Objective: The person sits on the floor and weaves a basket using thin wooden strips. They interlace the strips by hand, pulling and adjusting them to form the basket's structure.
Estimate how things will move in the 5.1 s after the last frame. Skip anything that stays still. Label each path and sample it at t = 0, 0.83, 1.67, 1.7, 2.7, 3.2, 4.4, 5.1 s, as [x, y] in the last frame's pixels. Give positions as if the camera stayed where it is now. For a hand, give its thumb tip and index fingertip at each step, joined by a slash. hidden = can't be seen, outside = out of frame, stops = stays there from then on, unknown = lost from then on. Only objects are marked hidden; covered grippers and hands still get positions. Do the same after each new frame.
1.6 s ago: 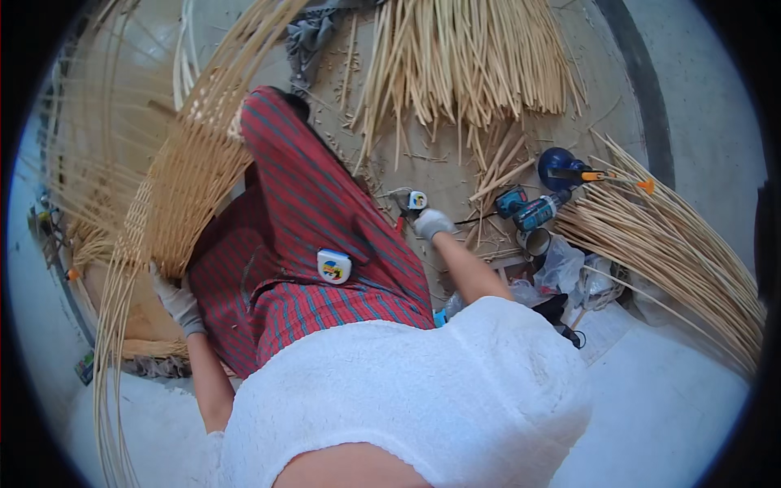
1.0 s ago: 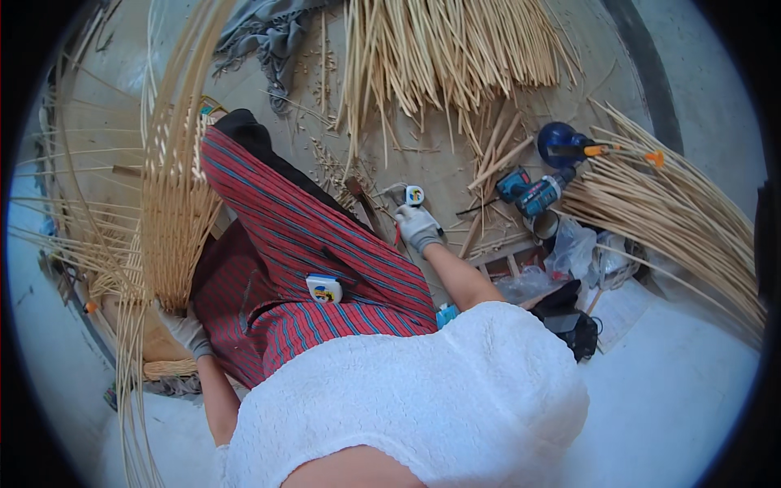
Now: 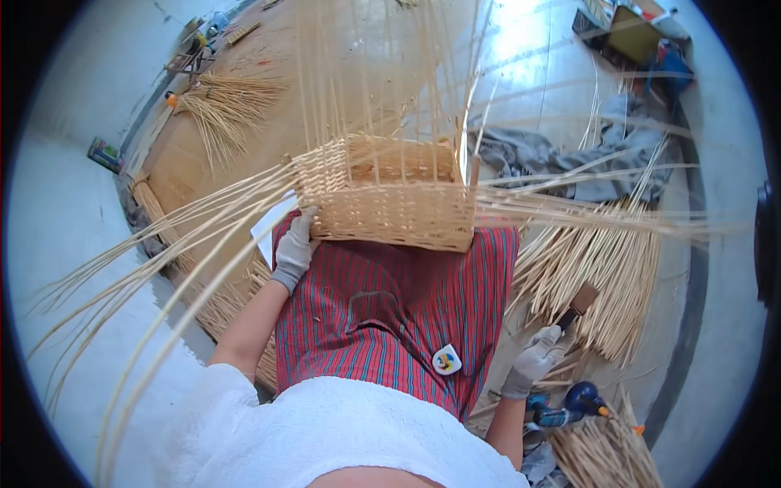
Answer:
flat metal beating tool with black handle: [576, 307] [277, 43] [432, 143] [468, 160] hidden hidden hidden hidden
white tape measure with colorful label: [447, 360] [447, 360] [447, 360] [447, 360] [445, 349] [394, 297] [456, 134] [498, 146]
left hand: [313, 242]/[308, 209] [338, 245]/[338, 223] [316, 236]/[310, 197] [312, 233]/[307, 193] [309, 231]/[310, 204] [404, 301]/[410, 297] [294, 158]/[297, 156] [278, 164]/[282, 156]
right hand: [540, 327]/[552, 315] [307, 91]/[309, 94] [450, 193]/[452, 179] [479, 216]/[485, 198] [443, 363]/[431, 349] [390, 302]/[389, 269] [463, 136]/[473, 134] [493, 145]/[500, 143]

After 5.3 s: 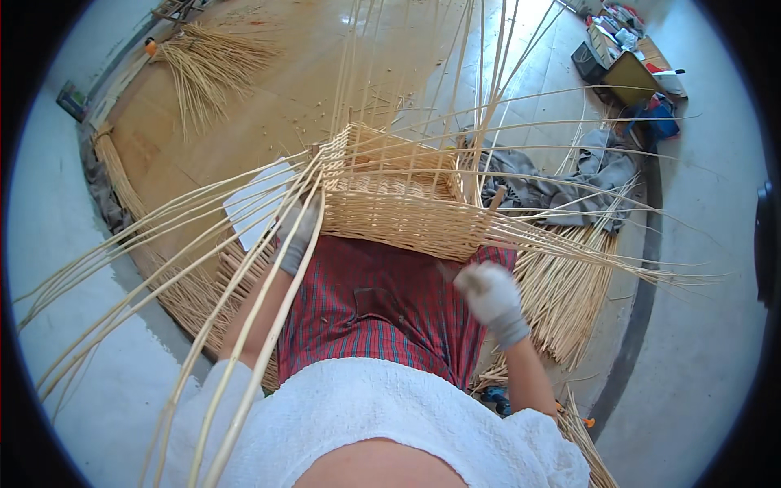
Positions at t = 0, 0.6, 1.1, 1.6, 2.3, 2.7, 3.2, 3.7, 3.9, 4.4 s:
woven wicker basket: [403, 198] [403, 198] [399, 192] [394, 191] [397, 188] [396, 191] [387, 192] [392, 195] stops
white tape measure with colorful label: [466, 281] [456, 320] [449, 346] stops
left hand: [291, 170]/[295, 161] [278, 202]/[286, 175] [301, 209]/[291, 188] [375, 198]/[359, 186] [369, 193]/[362, 187] [368, 195]/[362, 189] [365, 193]/[359, 190] [363, 192]/[358, 193] [348, 201]/[346, 184] [417, 190]/[408, 200]
right hand: [460, 285]/[463, 282] [260, 287]/[224, 265] [452, 191]/[460, 185] [449, 199]/[459, 196] [422, 161]/[413, 160] [321, 83]/[326, 75] [448, 177]/[452, 167] [396, 111]/[441, 68] [479, 195]/[486, 184] [472, 147]/[468, 126]

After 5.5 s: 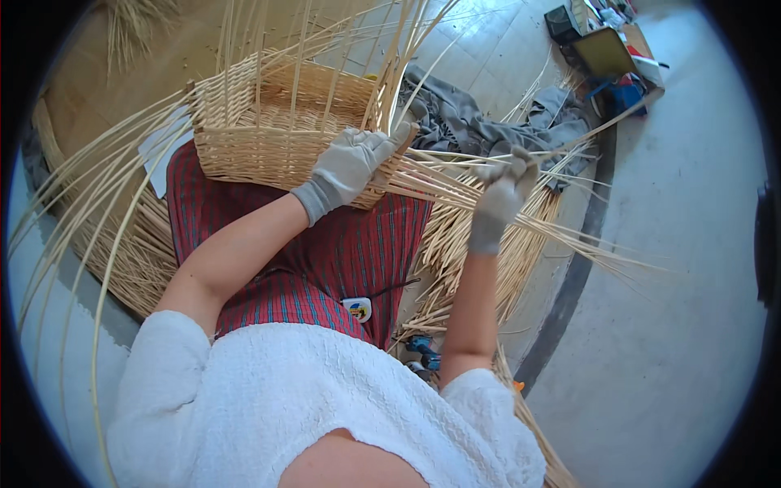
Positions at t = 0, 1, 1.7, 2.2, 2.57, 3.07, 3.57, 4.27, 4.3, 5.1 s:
woven wicker basket: [293, 132] [309, 125] [284, 126] [290, 115] [293, 112] [291, 126] [313, 117] [309, 121] [302, 119] [297, 121]
left hand: [380, 165]/[407, 128] [299, 173]/[305, 162] [195, 125]/[171, 81] [213, 148]/[203, 129] [256, 138]/[236, 103] [246, 122]/[233, 98] [246, 117]/[227, 89] [254, 118]/[254, 118] [248, 117]/[248, 117] [297, 121]/[293, 133]
right hand: [520, 161]/[513, 151] [418, 130]/[444, 125] [201, 306]/[211, 297] [365, 142]/[365, 132] [363, 131]/[361, 124] [233, 47]/[234, 39] [295, 5]/outside [313, 152]/[291, 165] [306, 160]/[281, 176] [357, 94]/[357, 75]

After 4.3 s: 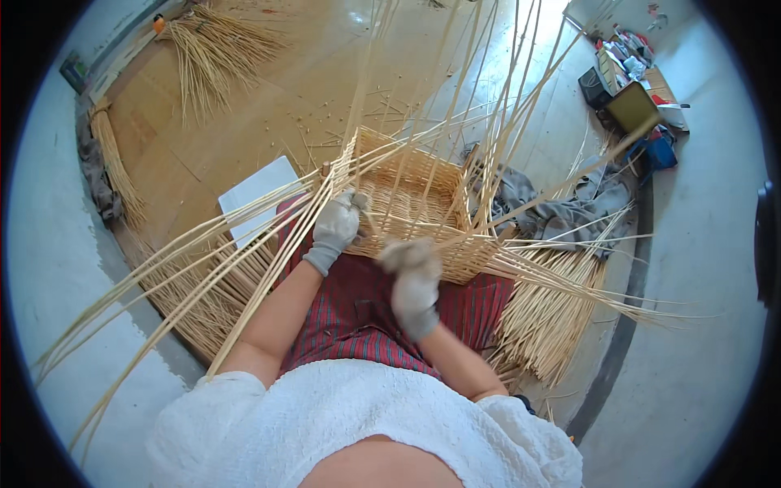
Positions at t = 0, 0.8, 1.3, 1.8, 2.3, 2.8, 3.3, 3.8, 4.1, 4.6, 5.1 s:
woven wicker basket: [409, 207] [407, 209] [424, 213] [409, 212] [430, 217] [428, 218] [426, 220] stops
left hand: [360, 198]/[357, 197] [406, 209]/[400, 218] [419, 182]/[413, 169] [456, 221]/[449, 215] [341, 224]/[334, 197] [344, 229]/[329, 214] [335, 229]/[328, 214] [338, 221]/[330, 202] [338, 226]/[333, 197] [330, 229]/[323, 198] [333, 232]/[328, 201]
right hand: [429, 246]/[408, 257] [461, 193]/[462, 178] [511, 245]/[512, 242] [525, 268]/[533, 258] [377, 138]/[411, 154] [378, 137]/[410, 137] [374, 143]/[386, 142] [377, 126]/[411, 142] [383, 132]/[400, 144] [315, 116]/[343, 95] [422, 191]/[409, 186]

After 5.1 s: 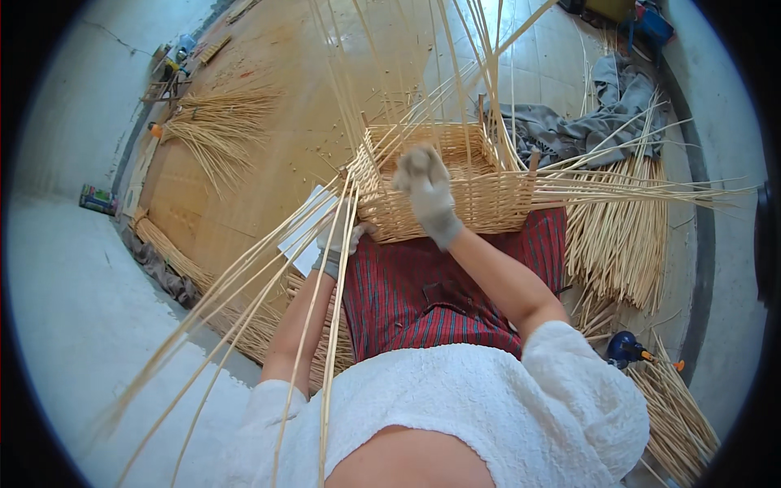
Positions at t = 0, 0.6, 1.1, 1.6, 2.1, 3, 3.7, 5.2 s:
woven wicker basket: [442, 185] [433, 179] [426, 179] [440, 182] [429, 183] stops
left hand: [370, 232]/[354, 207] [402, 189]/[391, 173] [396, 180]/[394, 188] [398, 154]/[377, 150] [454, 166]/[446, 175] [490, 200]/[511, 173] [351, 238]/[342, 206] [379, 198]/[360, 175]
right hand: [414, 156]/[403, 158] [483, 171]/[490, 165] [465, 157]/[470, 130] [525, 171]/[525, 174] [533, 154]/[535, 134] [549, 160]/[545, 139] [343, 347]/[345, 321] [385, 116]/[410, 64]

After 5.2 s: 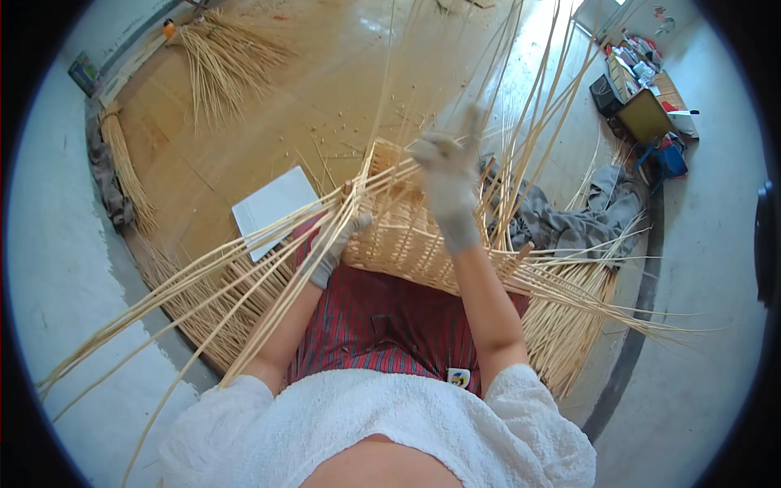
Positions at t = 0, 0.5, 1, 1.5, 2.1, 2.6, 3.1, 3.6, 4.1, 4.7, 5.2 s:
left hand: [371, 221]/[359, 187] [411, 222]/[410, 220] [435, 222]/[419, 221] [455, 228]/[451, 221] [410, 240]/[405, 232] [349, 241]/[339, 219] [340, 237]/[334, 203] [351, 241]/[340, 218] [406, 210]/[399, 217] [393, 199]/[383, 195] [457, 224]/[447, 234]
right hand: [429, 157]/[477, 119] [475, 255]/[481, 250] [505, 248]/[494, 241] [528, 240]/[528, 234] [485, 263]/[484, 255] [368, 149]/[408, 166] [358, 142]/[360, 137] [471, 242]/[449, 241] [441, 147]/[451, 121] [501, 243]/[502, 239] [537, 230]/[549, 210]

